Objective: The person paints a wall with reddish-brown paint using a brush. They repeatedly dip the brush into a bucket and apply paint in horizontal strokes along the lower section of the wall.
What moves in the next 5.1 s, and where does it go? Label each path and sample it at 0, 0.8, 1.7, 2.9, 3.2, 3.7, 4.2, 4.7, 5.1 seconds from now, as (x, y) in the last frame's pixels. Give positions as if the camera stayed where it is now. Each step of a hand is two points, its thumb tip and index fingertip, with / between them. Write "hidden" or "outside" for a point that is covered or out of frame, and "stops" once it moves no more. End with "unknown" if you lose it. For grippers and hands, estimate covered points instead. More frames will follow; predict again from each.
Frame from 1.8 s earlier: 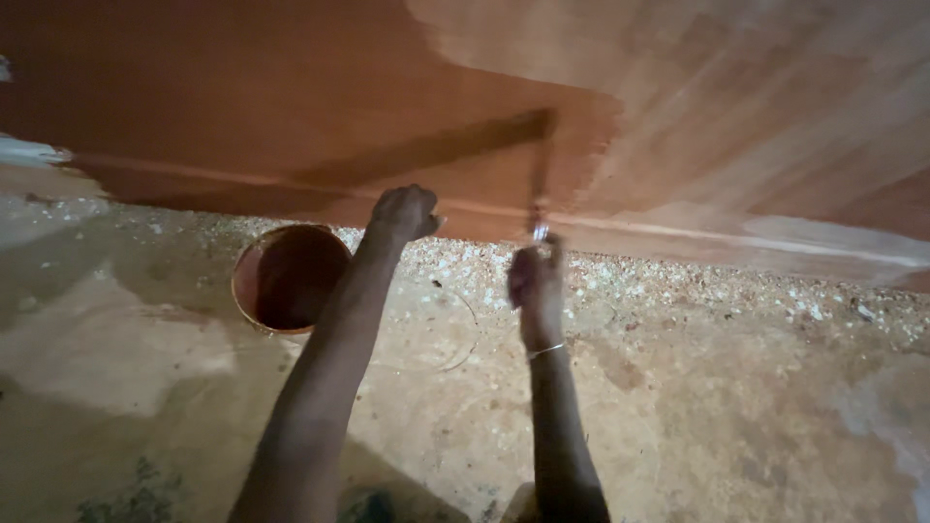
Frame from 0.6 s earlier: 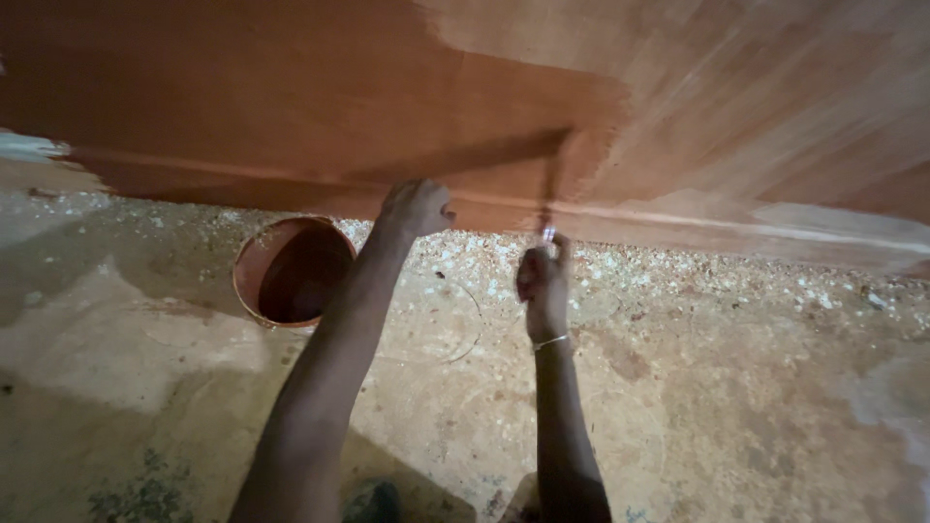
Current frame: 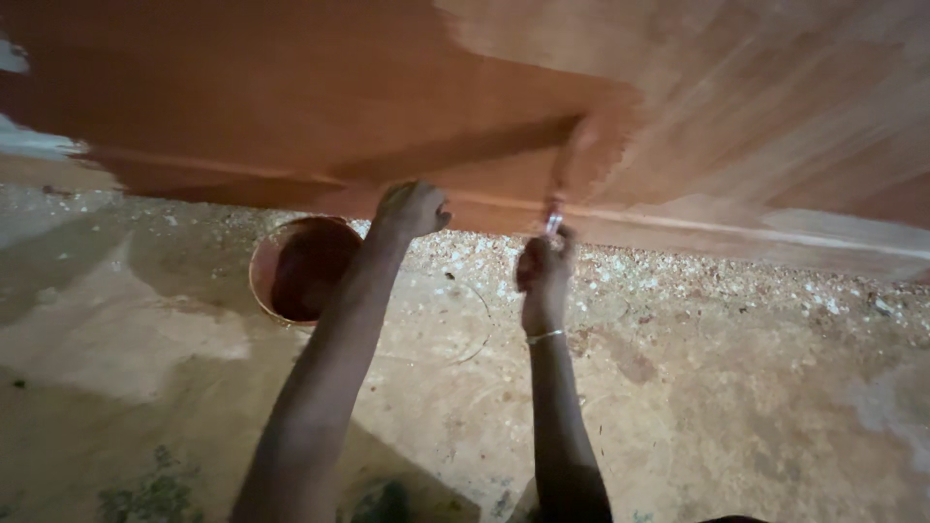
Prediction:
paintbrush with red handle: (558, 200) (437, 202) (461, 182) (488, 181) (649, 212) (643, 218) (577, 216) (555, 227) (625, 231)
left hand: (446, 217)/(436, 209) (435, 223)/(424, 215) (422, 214)/(412, 206) (430, 213)/(421, 207) (437, 218)/(431, 212) (465, 222)/(458, 219) (479, 226)/(471, 218) (473, 231)/(466, 220) (472, 231)/(462, 225)
right hand: (540, 239)/(547, 231) (458, 237)/(456, 231) (464, 230)/(468, 219) (507, 224)/(505, 215) (622, 242)/(622, 242) (631, 250)/(631, 248) (587, 256)/(580, 250) (568, 260)/(564, 255) (612, 261)/(610, 260)

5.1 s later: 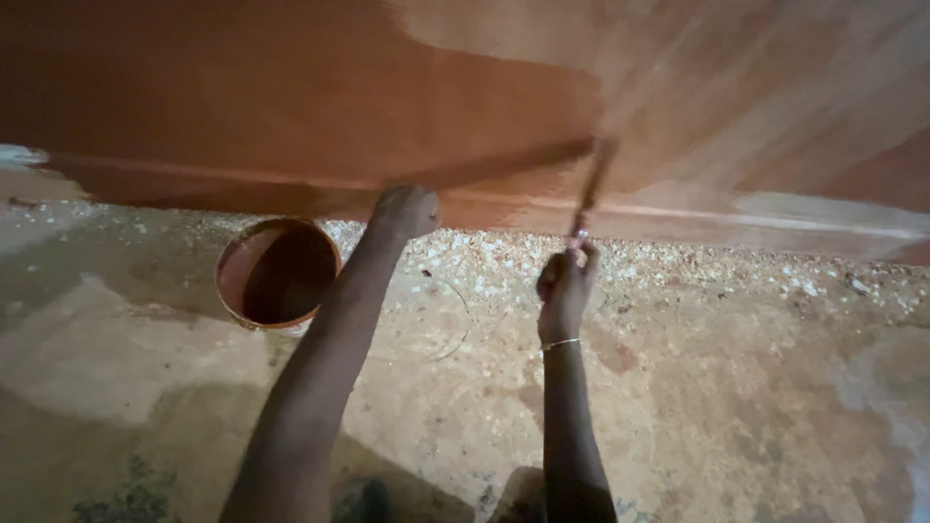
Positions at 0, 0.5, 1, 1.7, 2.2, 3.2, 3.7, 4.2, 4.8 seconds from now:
paintbrush with red handle: (583, 215) (628, 217) (593, 194) (627, 188) (555, 179) (482, 200) (589, 188) (642, 213) (598, 223)
left hand: (435, 222)/(425, 216) (434, 212)/(427, 209) (429, 210)/(421, 208) (431, 214)/(422, 207) (419, 208)/(414, 204) (416, 210)/(408, 206) (430, 215)/(421, 208) (434, 215)/(428, 210) (412, 224)/(406, 213)
right hand: (570, 247)/(569, 245) (597, 240)/(598, 240) (573, 233)/(579, 222) (599, 222)/(600, 216) (554, 221)/(547, 215) (507, 242)/(511, 218) (571, 229)/(582, 212) (610, 242)/(619, 232) (566, 248)/(576, 244)

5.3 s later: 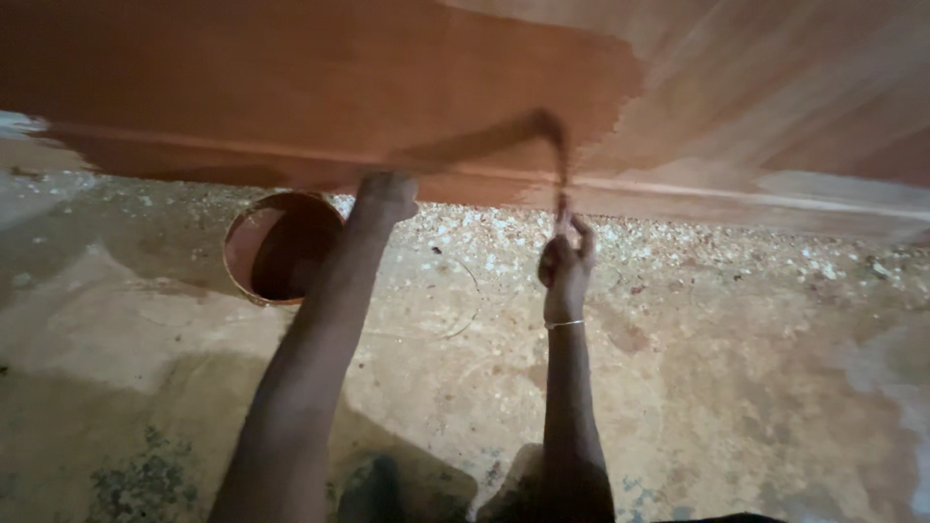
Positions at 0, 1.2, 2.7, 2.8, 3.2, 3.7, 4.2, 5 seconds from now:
paintbrush with red handle: (562, 198) (499, 207) (549, 230) (481, 232) (595, 223) (543, 205) (402, 195) (481, 174)
left hand: (414, 210)/(408, 198) (417, 215)/(411, 202) (416, 212)/(414, 201) (416, 212)/(416, 202) (410, 207)/(413, 198) (399, 211)/(403, 206) (379, 209)/(379, 198) (380, 198)/(375, 188)
right hand: (558, 234)/(566, 221) (513, 246)/(517, 231) (543, 258)/(547, 251) (503, 263)/(504, 250) (567, 252)/(575, 246) (531, 246)/(543, 232) (428, 234)/(434, 213) (469, 218)/(480, 202)

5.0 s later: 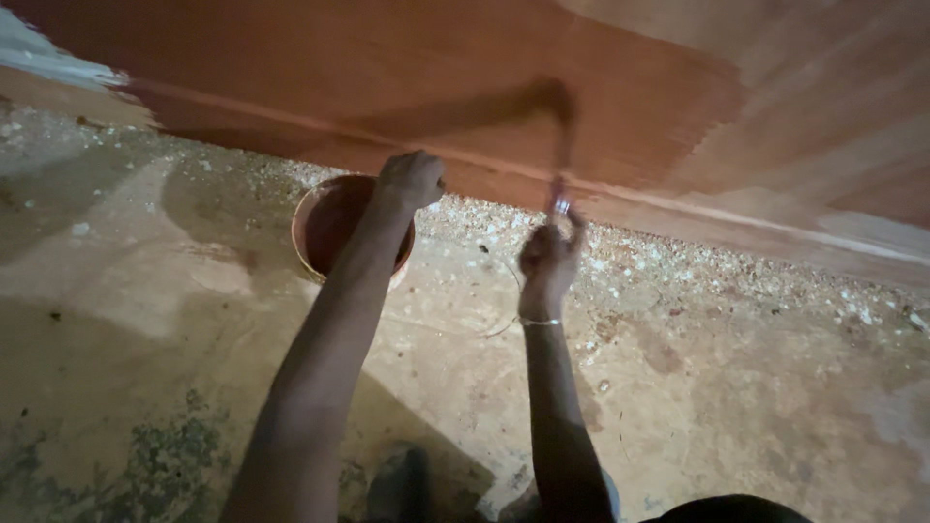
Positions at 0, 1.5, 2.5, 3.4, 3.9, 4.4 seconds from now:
paintbrush with red handle: (559, 180) (693, 188) (540, 194) (665, 247) (607, 228) (492, 213)
left hand: (439, 191)/(435, 180) (445, 186)/(445, 179) (474, 195)/(467, 186) (467, 200)/(463, 188) (442, 197)/(439, 187) (432, 194)/(428, 185)
right hand: (543, 223)/(554, 207) (666, 217)/(669, 211) (561, 248)/(566, 220) (636, 265)/(645, 261) (596, 264)/(608, 251) (506, 249)/(512, 231)

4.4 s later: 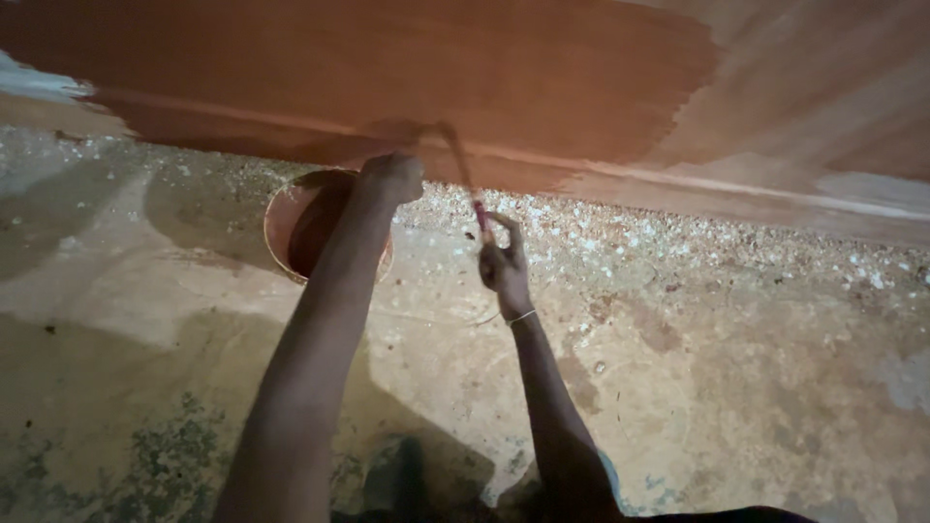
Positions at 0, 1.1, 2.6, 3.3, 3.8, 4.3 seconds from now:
paintbrush with red handle: (475, 200) (557, 177) (418, 216) (348, 231) (348, 232) (403, 217)
left hand: (416, 186)/(412, 177) (406, 192)/(404, 185) (232, 189)/(222, 194) (270, 154)/(265, 163) (274, 145)/(272, 150) (280, 143)/(281, 167)
right hand: (491, 236)/(497, 218) (536, 213)/(549, 202) (456, 252)/(463, 237) (349, 226)/(375, 217) (356, 233)/(370, 227) (446, 221)/(431, 205)

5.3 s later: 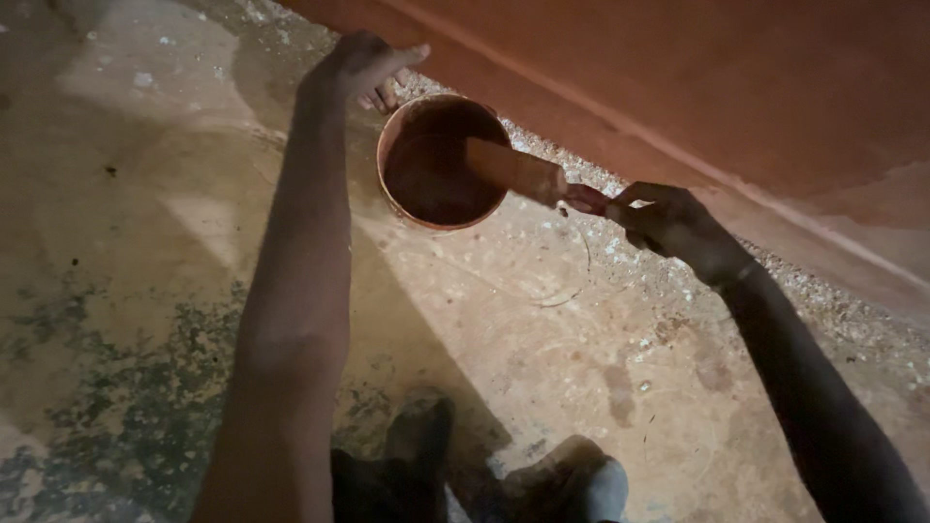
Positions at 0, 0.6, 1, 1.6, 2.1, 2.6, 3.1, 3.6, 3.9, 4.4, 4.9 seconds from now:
paintbrush with red handle: (546, 183) (587, 203) (554, 195) (622, 176) (557, 209) (573, 186) (592, 183) (607, 224) (646, 273) (668, 281) (689, 278)
left hand: (423, 51)/(398, 80) (426, 56)/(399, 85) (426, 58)/(399, 82) (429, 59)/(400, 83) (437, 67)/(411, 74) (435, 59)/(409, 61) (432, 56)/(402, 82) (503, 61)/(473, 66) (571, 140)/(556, 134) (612, 232)/(613, 219) (615, 234)/(612, 221)
right hand: (612, 217)/(612, 222) (664, 215)/(661, 227) (617, 228)/(612, 200) (667, 218)/(666, 197) (616, 222)/(607, 247) (632, 227)/(627, 203) (646, 214)/(643, 201) (641, 272)/(647, 268) (626, 303)/(623, 309) (651, 308)/(634, 311) (670, 299)/(656, 300)

